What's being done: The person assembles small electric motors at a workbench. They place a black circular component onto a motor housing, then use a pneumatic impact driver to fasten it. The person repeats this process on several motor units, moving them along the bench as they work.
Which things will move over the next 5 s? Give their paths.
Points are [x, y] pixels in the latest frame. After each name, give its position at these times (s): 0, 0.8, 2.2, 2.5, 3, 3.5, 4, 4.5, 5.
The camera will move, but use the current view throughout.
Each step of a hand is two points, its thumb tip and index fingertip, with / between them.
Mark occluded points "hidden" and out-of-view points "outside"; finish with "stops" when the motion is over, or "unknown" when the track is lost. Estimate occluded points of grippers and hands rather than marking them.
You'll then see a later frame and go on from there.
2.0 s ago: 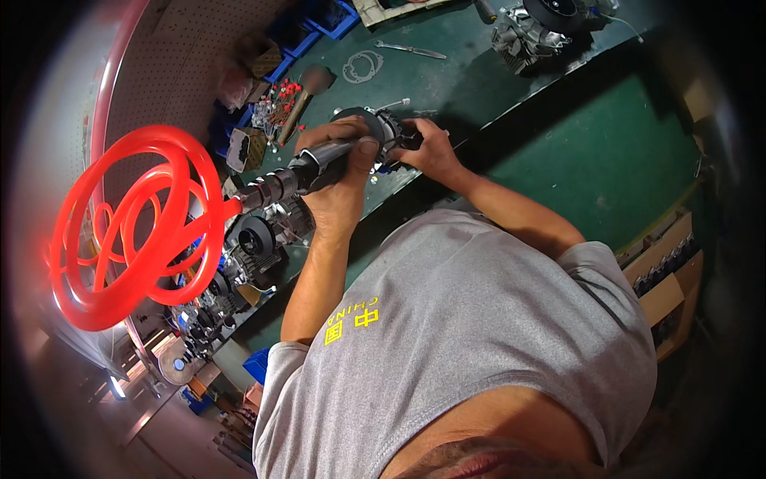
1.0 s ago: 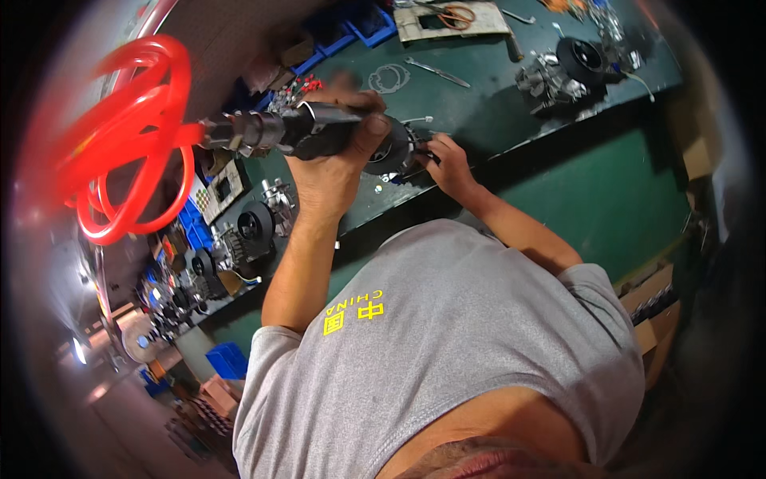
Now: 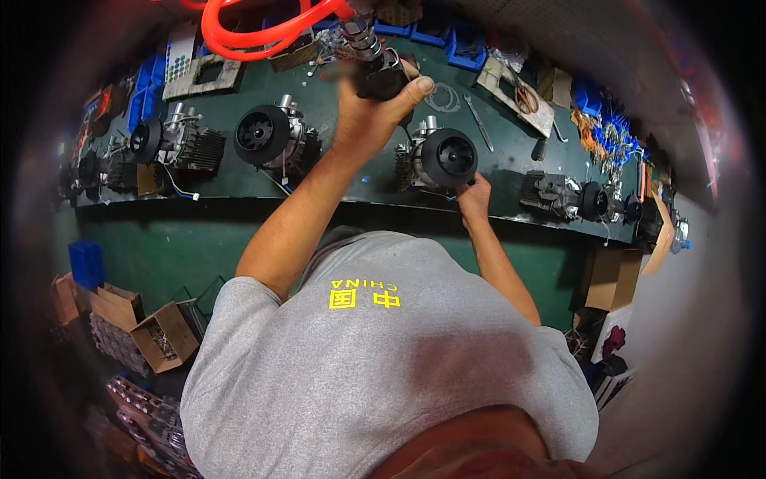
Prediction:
pneumatic driver with red coiled hose: [381, 74] [463, 107] [476, 96] [481, 81] [504, 48] [571, 77] [630, 115] [408, 122] [388, 134]
black round fan assembly: [450, 157] [450, 157] [458, 157] [463, 150] [516, 156] [495, 168] stops
left hand: [431, 84]/[420, 79] [488, 140]/[483, 118] [501, 134]/[493, 108] [516, 127]/[507, 100] [529, 102]/[517, 78] [623, 270]/[616, 246] [607, 200]/[600, 170] [448, 146]/[427, 125] [422, 147]/[402, 128]
right hand: [450, 178]/[454, 169] [451, 175]/[453, 171] [476, 145]/[474, 159] [485, 143]/[481, 154] [530, 156]/[524, 167] [508, 176]/[498, 185] [503, 185]/[496, 185] [483, 195]/[485, 193] [481, 193]/[481, 191]

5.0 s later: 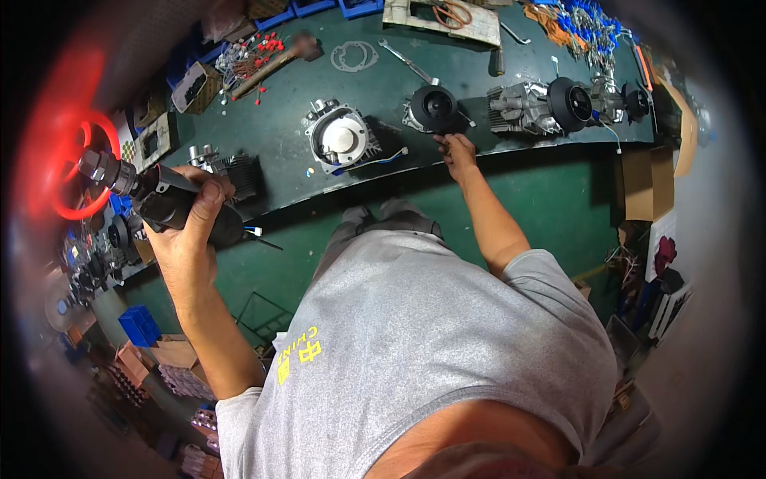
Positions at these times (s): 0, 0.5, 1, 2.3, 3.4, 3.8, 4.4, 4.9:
pneumatic driver with red coiled hose: [177, 201] [179, 196] [184, 191] [180, 183] [188, 166] [192, 160] [202, 139] [76, 215]
left hand: [213, 187]/[201, 175] [217, 183]/[203, 171] [220, 178]/[203, 166] [215, 170]/[201, 157] [229, 154]/[214, 142] [224, 144]/[213, 137] [230, 118]/[217, 111] [84, 169]/[83, 162]
right hand: [447, 135]/[447, 132] [445, 134]/[447, 135] [440, 135]/[443, 139] [407, 127]/[409, 125] [403, 125]/[407, 128] [433, 161]/[433, 160] [447, 137]/[442, 134] [450, 140]/[454, 137]

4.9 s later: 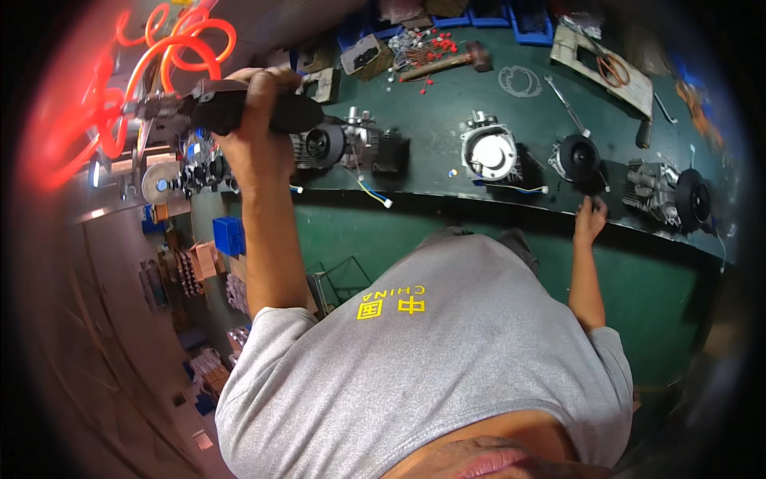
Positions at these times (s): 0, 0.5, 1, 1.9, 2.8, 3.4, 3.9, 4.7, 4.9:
pneumatic driver with red coiled hose: [242, 111] [241, 121] [264, 103] [263, 102] [277, 102] [288, 98] [277, 99] [244, 165] [250, 167]
left hand: [265, 80]/[263, 75] [250, 100]/[253, 95] [276, 83]/[277, 82] [273, 85]/[275, 83] [291, 84]/[291, 84] [318, 95]/[309, 90] [304, 90]/[300, 87] [252, 149]/[251, 147] [258, 151]/[254, 149]
right hand: [586, 196]/[591, 195] [446, 179]/[454, 169] [364, 150]/[376, 128] [376, 152]/[392, 123] [367, 154]/[386, 123] [370, 154]/[384, 122] [378, 127]/[377, 117] [386, 138]/[390, 118] [383, 137]/[388, 118]

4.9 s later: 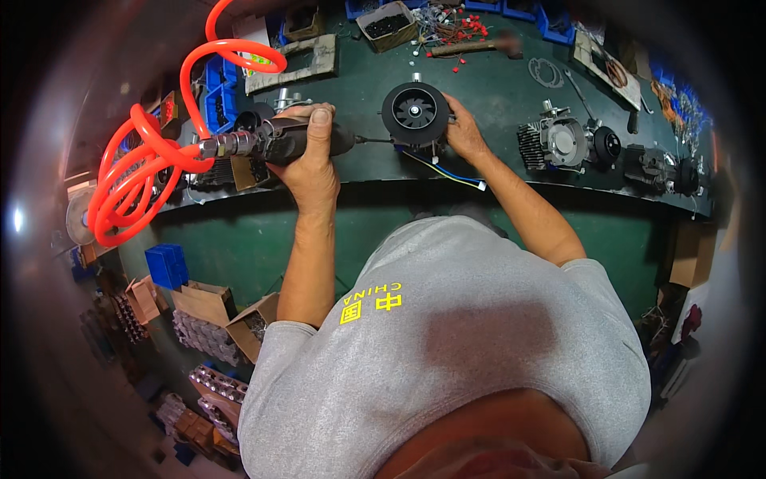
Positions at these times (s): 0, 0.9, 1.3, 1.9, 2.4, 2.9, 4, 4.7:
pneumatic driver with red coiled hose: [299, 139] [334, 110] [329, 117] [314, 137] [386, 137] [405, 138] [342, 78] [293, 49]
left hand: [324, 110]/[306, 108] [389, 109]/[368, 96] [377, 105]/[358, 93] [369, 123]/[344, 101] [433, 130]/[412, 109] [456, 134]/[436, 110] [423, 81]/[403, 58] [333, 34]/[331, 32]
right hand: [434, 115]/[436, 94] [439, 112]/[443, 93] [423, 174]/[422, 164] [399, 159]/[398, 151] [430, 156]/[457, 115] [423, 145]/[446, 111] [431, 149]/[441, 130] [431, 143]/[444, 119]

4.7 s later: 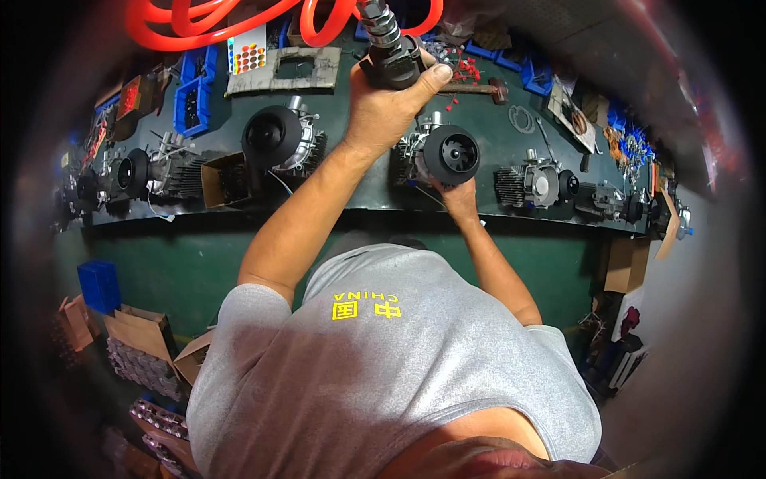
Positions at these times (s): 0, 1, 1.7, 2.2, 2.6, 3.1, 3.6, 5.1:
pneumatic driver with red coiled hose: [393, 62] [477, 82] [463, 71] [509, 48] [512, 38] [359, 40] [134, 131] [237, 56]
black round fan assembly: [452, 154] [452, 154] [446, 148] [478, 135] [506, 126] [469, 136] [479, 143] [479, 141]
left hand: [452, 71]/[440, 64] [499, 120]/[486, 99] [502, 102]/[483, 91] [546, 84]/[534, 70] [561, 73]/[551, 58] [453, 40]/[424, 25] [163, 75]/[151, 68] [272, 41]/[258, 30]
right hand: [430, 178]/[446, 156] [429, 174]/[448, 149] [457, 138]/[459, 124] [490, 125]/[490, 111] [517, 121]/[516, 112] [481, 130]/[486, 128] [488, 131]/[504, 125] [312, 143]/[327, 126]

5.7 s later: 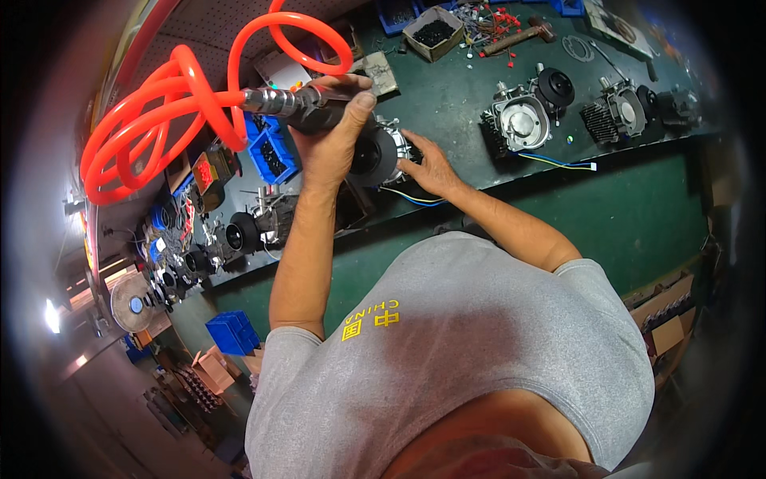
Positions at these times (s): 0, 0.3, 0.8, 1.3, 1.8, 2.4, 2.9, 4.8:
pneumatic driver with red coiled hose: [321, 108] [324, 101] [315, 99] [247, 201] [274, 220] [275, 218] [288, 197] [336, 210]
left hand: [371, 93]/[353, 80] [375, 90]/[355, 82] [366, 85]/[351, 78] [277, 168]/[261, 168] [286, 192]/[270, 188] [295, 191]/[273, 188] [327, 181]/[303, 173] [381, 190]/[356, 176]
right hand: [399, 165]/[404, 130] [398, 163]/[403, 130] [393, 134]/[393, 126] [398, 146]/[401, 121] [402, 146]/[402, 121] [404, 146]/[403, 121] [400, 146]/[401, 122] [404, 178]/[402, 144]

